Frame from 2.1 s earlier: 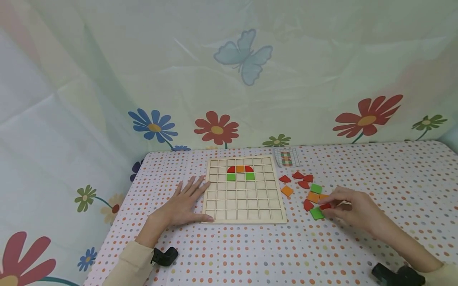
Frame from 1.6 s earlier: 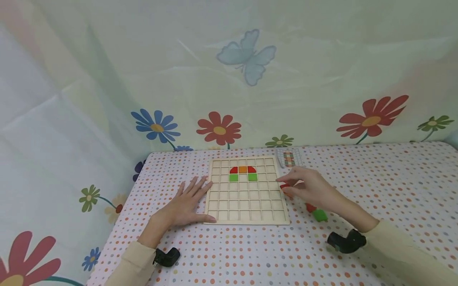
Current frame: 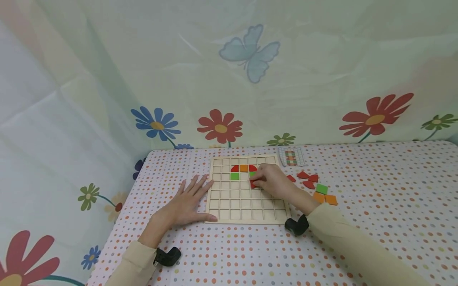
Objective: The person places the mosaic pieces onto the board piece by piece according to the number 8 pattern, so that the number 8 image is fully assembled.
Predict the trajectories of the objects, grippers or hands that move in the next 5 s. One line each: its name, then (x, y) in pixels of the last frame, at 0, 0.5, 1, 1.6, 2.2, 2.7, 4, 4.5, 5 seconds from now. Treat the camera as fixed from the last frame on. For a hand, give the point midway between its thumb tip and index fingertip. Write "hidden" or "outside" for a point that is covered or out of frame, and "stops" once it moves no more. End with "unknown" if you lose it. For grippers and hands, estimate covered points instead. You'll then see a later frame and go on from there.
orange square tile: (331, 199) (331, 199) (331, 199) (331, 199) (332, 200) (334, 203) (245, 183) stops
right hand: (261, 182) (261, 183) (281, 184) (334, 201) (339, 200) (339, 203) (252, 184) stops

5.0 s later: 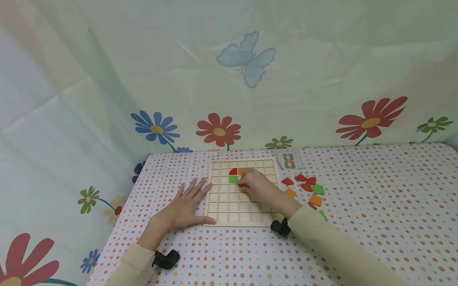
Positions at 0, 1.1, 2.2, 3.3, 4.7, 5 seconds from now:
red quarter-circle tile: (313, 206) (313, 206) (309, 207) (312, 210) (232, 187) (233, 187)
right hand: (248, 188) (295, 210) (317, 209) (318, 213) (237, 186) (239, 186)

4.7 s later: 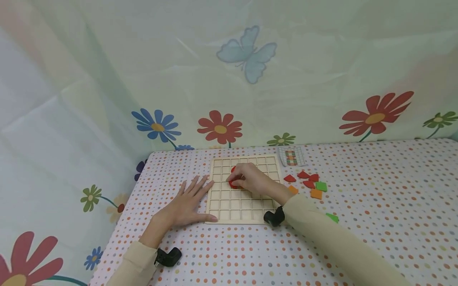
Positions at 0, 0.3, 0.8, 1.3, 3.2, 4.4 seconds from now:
orange square tile: (316, 194) (316, 194) (316, 194) (316, 194) (316, 195) (245, 191)
right hand: (239, 183) (241, 184) (243, 184) (244, 185) (323, 198) (252, 191)

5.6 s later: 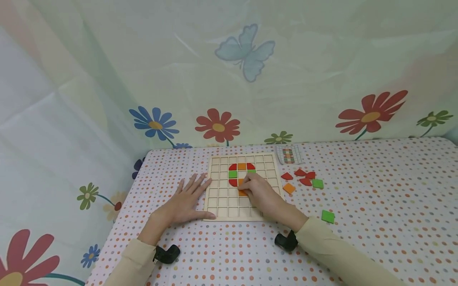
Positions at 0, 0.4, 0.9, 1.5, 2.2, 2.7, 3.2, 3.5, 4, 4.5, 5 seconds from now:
red quarter-circle tile: (306, 181) (306, 181) (305, 181) (306, 181) (305, 184) (272, 178) (240, 188) (232, 190) stops
right hand: (251, 191) (260, 189) (310, 185) (313, 185) (311, 186) (274, 182) (247, 187) (240, 187) (241, 192) stops

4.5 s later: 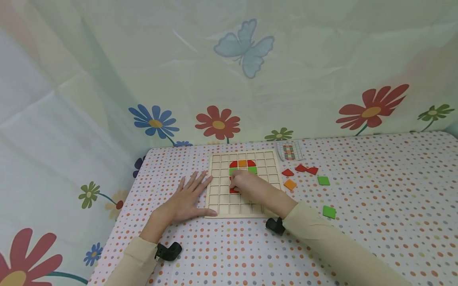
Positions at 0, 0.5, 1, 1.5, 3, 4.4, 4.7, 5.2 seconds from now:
red quarter-circle tile: (313, 170) (313, 170) (312, 169) (312, 169) (320, 170) (253, 183) stops
right hand: (243, 191) (244, 191) (292, 171) (318, 171) (324, 172) (259, 186) (259, 189) (259, 184)

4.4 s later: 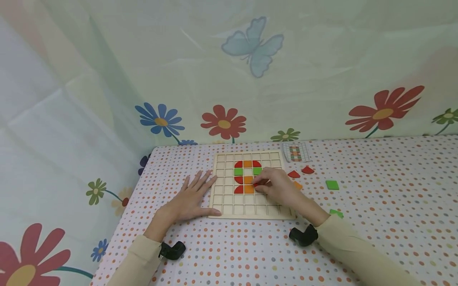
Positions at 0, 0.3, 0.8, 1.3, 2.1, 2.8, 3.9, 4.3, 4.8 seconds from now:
right hand: (264, 187) (264, 191) (264, 185) (266, 187) (265, 187) (266, 187) (286, 188) (331, 184) (339, 183)

